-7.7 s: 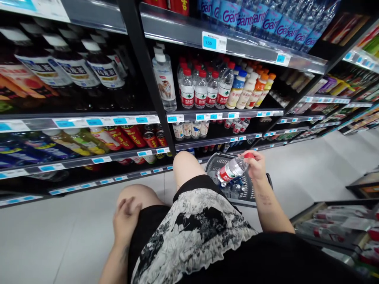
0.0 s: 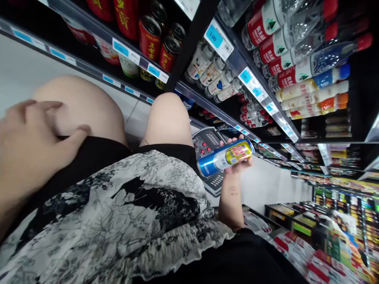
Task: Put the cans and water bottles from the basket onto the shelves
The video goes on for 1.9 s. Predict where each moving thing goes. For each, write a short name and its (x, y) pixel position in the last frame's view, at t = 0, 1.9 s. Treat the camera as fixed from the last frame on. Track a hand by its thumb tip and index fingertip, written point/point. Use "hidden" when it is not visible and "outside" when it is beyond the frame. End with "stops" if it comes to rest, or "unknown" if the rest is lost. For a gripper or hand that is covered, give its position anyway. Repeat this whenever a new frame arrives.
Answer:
blue and yellow can: (225, 157) (204, 163)
left hand: (88, 130)/(57, 103) (205, 196)/(199, 175)
right hand: (249, 155)/(239, 137) (231, 148)/(214, 145)

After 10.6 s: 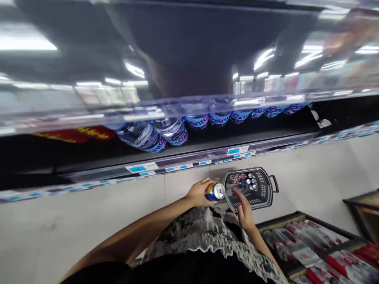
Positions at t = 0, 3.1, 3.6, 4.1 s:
blue and yellow can: (215, 192) hidden hidden (220, 184)
gray shopping basket: (249, 189) (214, 192) (213, 194) (220, 194)
right hand: (238, 206)/(233, 192) (221, 172)/(221, 168) (216, 174)/(215, 170) (224, 184)/(217, 179)

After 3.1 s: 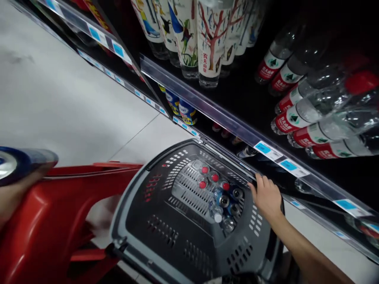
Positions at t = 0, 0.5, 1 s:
gray shopping basket: (198, 213) (194, 217) (216, 259)
right hand: (249, 184)/(256, 176) (238, 175)/(241, 166) (255, 233)/(241, 190)

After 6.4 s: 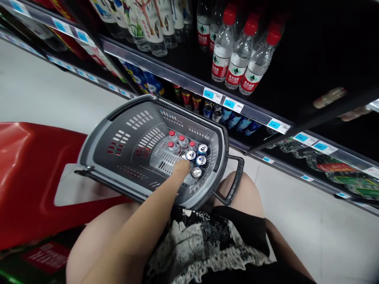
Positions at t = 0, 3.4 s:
blue drink can: (191, 156) (179, 157)
right hand: (248, 204)/(249, 204) (178, 161)/(181, 147)

